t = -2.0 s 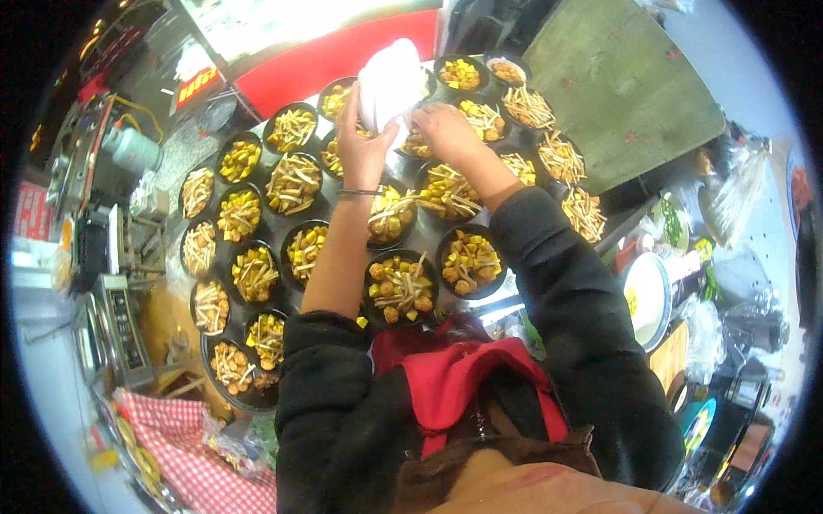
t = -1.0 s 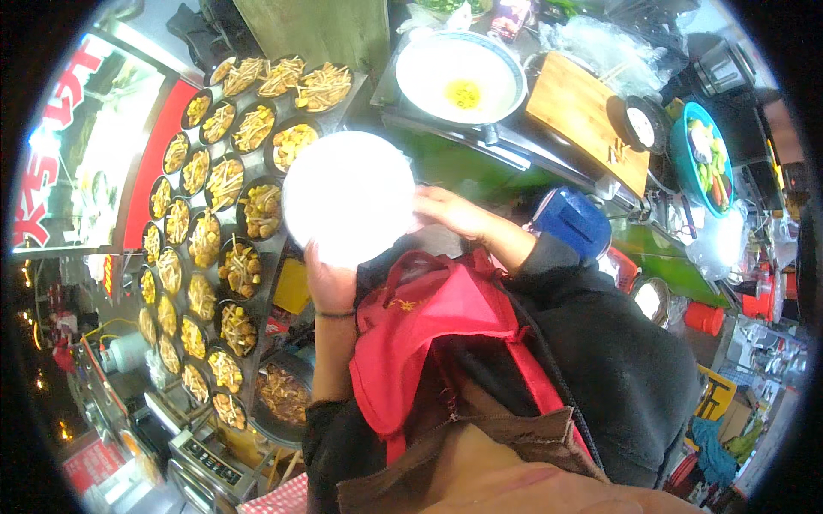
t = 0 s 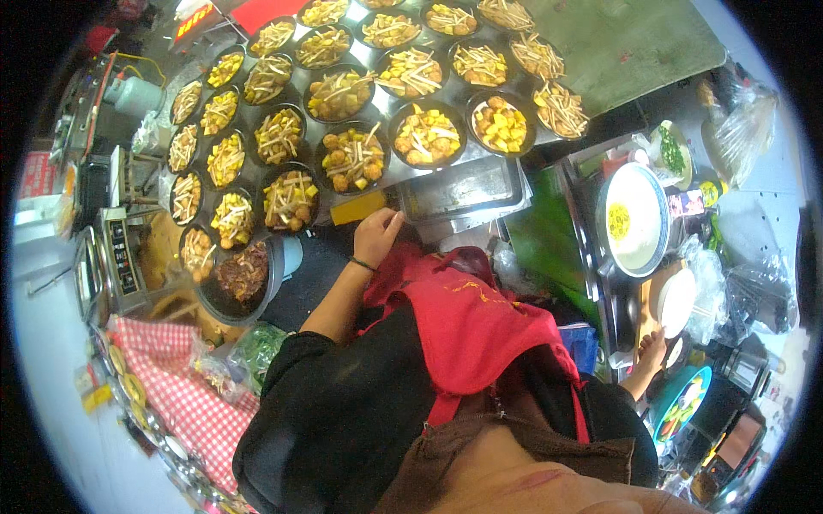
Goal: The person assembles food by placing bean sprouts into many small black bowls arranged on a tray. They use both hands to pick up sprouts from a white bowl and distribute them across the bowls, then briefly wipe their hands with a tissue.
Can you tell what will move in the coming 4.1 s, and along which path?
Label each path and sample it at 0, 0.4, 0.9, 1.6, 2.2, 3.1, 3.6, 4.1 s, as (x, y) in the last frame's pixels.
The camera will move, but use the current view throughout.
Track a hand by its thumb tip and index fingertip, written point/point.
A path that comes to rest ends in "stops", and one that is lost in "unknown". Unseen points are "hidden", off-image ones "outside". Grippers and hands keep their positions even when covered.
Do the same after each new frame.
handful of fried meatballs: hidden hidden outside outside outside (528, 77) (542, 85) (540, 80)
left hand: (400, 216)/(398, 219) (411, 206)/(408, 203) (404, 222)/(405, 212) (402, 236)/(401, 231) (403, 228)/(403, 221) (415, 207)/(412, 203) (408, 171)/(415, 161) (498, 64)/(498, 57)
right hand: (664, 325)/(651, 327) (613, 122)/(613, 119) outside outside outside (527, 59)/(519, 63) (545, 66)/(532, 65) (540, 59)/(530, 60)

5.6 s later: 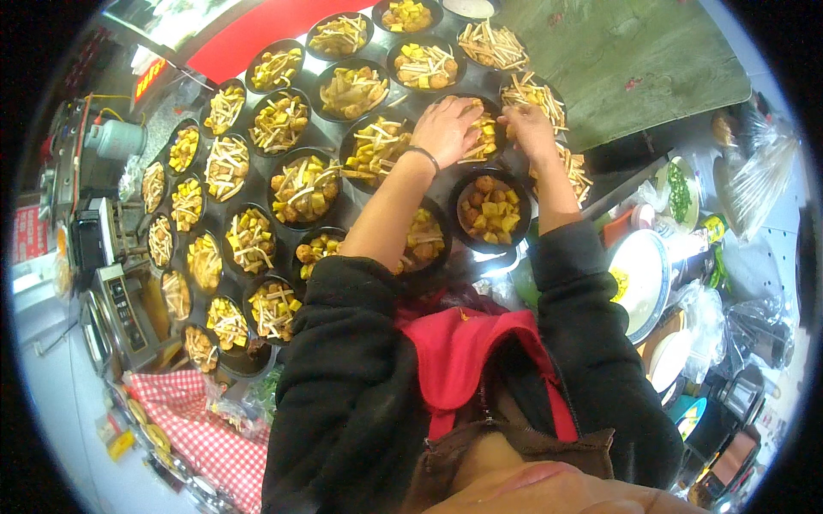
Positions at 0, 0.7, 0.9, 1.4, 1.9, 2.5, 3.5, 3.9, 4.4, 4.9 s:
left hand: (476, 132)/(479, 111) (470, 143)/(474, 128) (474, 144)/(476, 127) (466, 146)/(470, 134) (455, 127)/(454, 111) (435, 126)/(437, 111) (437, 134)/(445, 118) (463, 149)/(463, 134) (471, 148)/(479, 141) (465, 147)/(467, 143)
right hand: (503, 107)/(504, 114) (498, 121)/(503, 116) (510, 105)/(509, 112) (512, 112)/(505, 114) (484, 135)/(490, 120) (486, 128)/(490, 121) (451, 120)/(450, 114) (517, 103)/(508, 96) (497, 149)/(507, 135) (487, 154)/(489, 146)

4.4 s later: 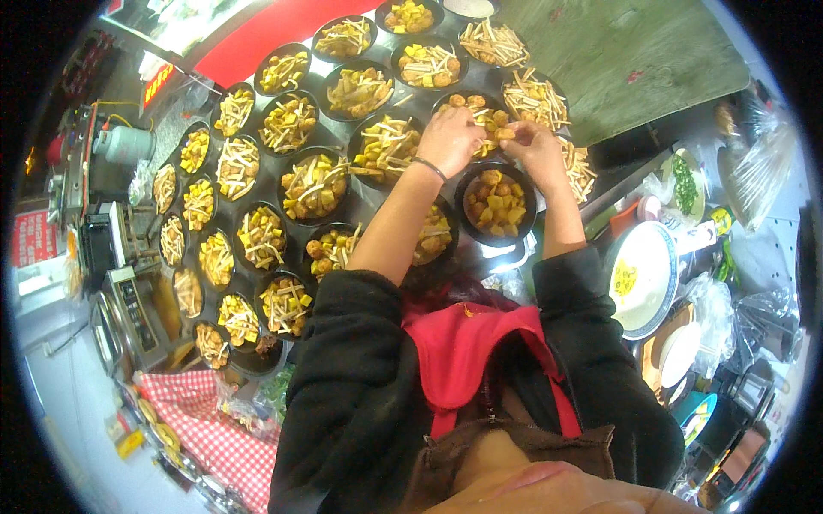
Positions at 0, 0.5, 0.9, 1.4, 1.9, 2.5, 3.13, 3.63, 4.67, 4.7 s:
pinch of pale food sticks: hidden hidden hidden hidden hidden (483, 28) (362, 77) (292, 97) (251, 212) (250, 209)
left hand: (476, 144)/(483, 137) (470, 143)/(472, 139) (458, 136)/(465, 122) (362, 211)/(358, 185) (313, 251)/(306, 235) (307, 253)/(301, 237) (292, 275)/(284, 260) (284, 296)/(275, 283) (232, 352)/(225, 346) (233, 353)/(226, 348)
right hand: (501, 144)/(510, 130) (492, 150)/(493, 142) (498, 136)/(498, 123) (506, 54)/(500, 28) (498, 47)/(498, 38) (488, 31)/(490, 27) (359, 78)/(358, 72) (289, 102)/(291, 98) (253, 214)/(254, 208) (253, 213)/(254, 207)

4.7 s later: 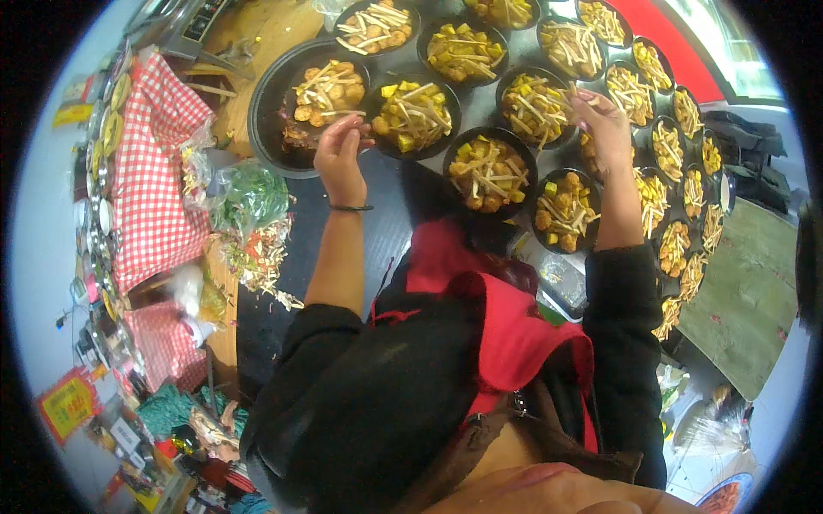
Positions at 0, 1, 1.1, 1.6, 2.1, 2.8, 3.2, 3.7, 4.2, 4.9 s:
pinch of pale food sticks: (571, 91) (564, 80) (568, 78) (484, 20) (648, 176) (676, 264) hidden hidden hidden hidden
left hand: (354, 130)/(353, 117) (362, 132)/(359, 118) (361, 132)/(358, 117) (348, 147)/(344, 133) (374, 104)/(372, 89) (452, 97)/(453, 81) (473, 102)/(474, 87) (459, 125)/(462, 111) (487, 139)/(490, 124) (490, 138)/(494, 125)
right hand: (574, 98)/(572, 94) (569, 91)/(567, 86) (568, 85)/(566, 79) (483, 32)/(488, 28) (652, 184)/(648, 176) (676, 270)/(688, 268) (662, 298)/(671, 291) (712, 246)/(713, 246) (702, 222)/(702, 231) (707, 217)/(706, 222)

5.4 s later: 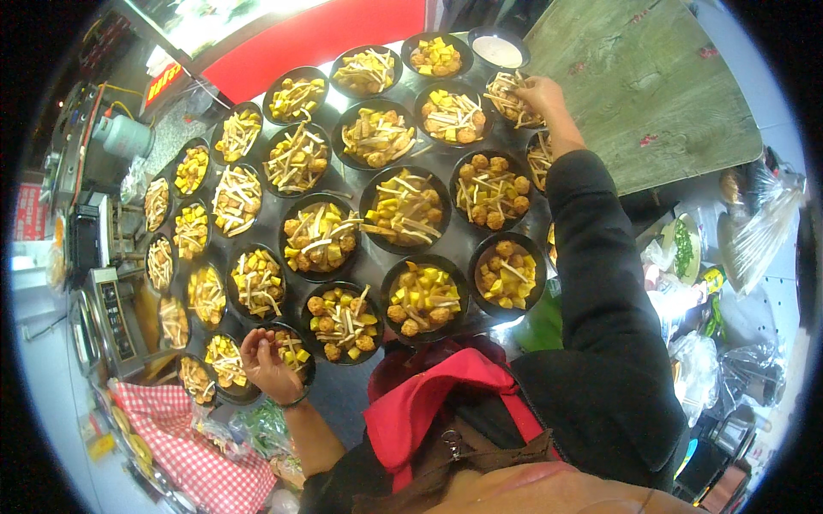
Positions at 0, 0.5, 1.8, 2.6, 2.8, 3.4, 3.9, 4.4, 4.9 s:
small bunch of pale food sticks: (518, 86) (554, 76) (516, 274) (511, 272) stops
left hand: (260, 340)/(252, 331) (262, 331)/(255, 323) (486, 311)/(503, 290) (492, 290)/(501, 275) (486, 285)/(490, 265) (483, 286)/(494, 272) (498, 304)/(505, 297) (479, 321)/(487, 311) (347, 348)/(342, 332)
right hand: (516, 91)/(521, 88) (550, 82)/(554, 85) (524, 267)/(530, 256) (516, 284)/(521, 268) (527, 280)/(532, 264) (529, 273)/(531, 259) (547, 273)/(548, 259) (532, 249)/(530, 236) (459, 153)/(458, 140)

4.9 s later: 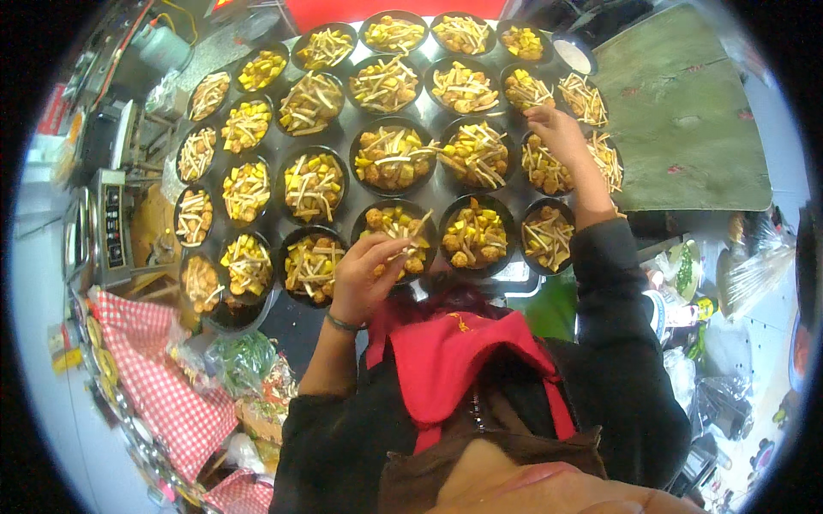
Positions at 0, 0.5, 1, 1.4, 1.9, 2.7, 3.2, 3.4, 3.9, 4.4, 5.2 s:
yellow potato chunk: hidden hidden hidden hidden (522, 38) (610, 182) (568, 225) hidden hidden hidden hidden
left hand: (405, 261)/(407, 242) (392, 250)/(396, 233) (393, 248)/(396, 232) (398, 246)/(403, 232) (401, 246)/(406, 231) (404, 246)/(411, 233) (440, 267)/(453, 256) (440, 269)/(453, 258) (439, 267)/(452, 256) (453, 268)/(466, 259) (476, 274)/(491, 266)
right hand: (533, 124)/(532, 114) (553, 88)/(556, 81) (521, 39)/(521, 27) (529, 34)/(527, 24) (527, 44)/(519, 31) (610, 186)/(603, 175) (569, 225)/(574, 212) (571, 223)/(577, 209) (555, 214)/(562, 207) (541, 220)/(544, 214) (546, 265)/(552, 251)

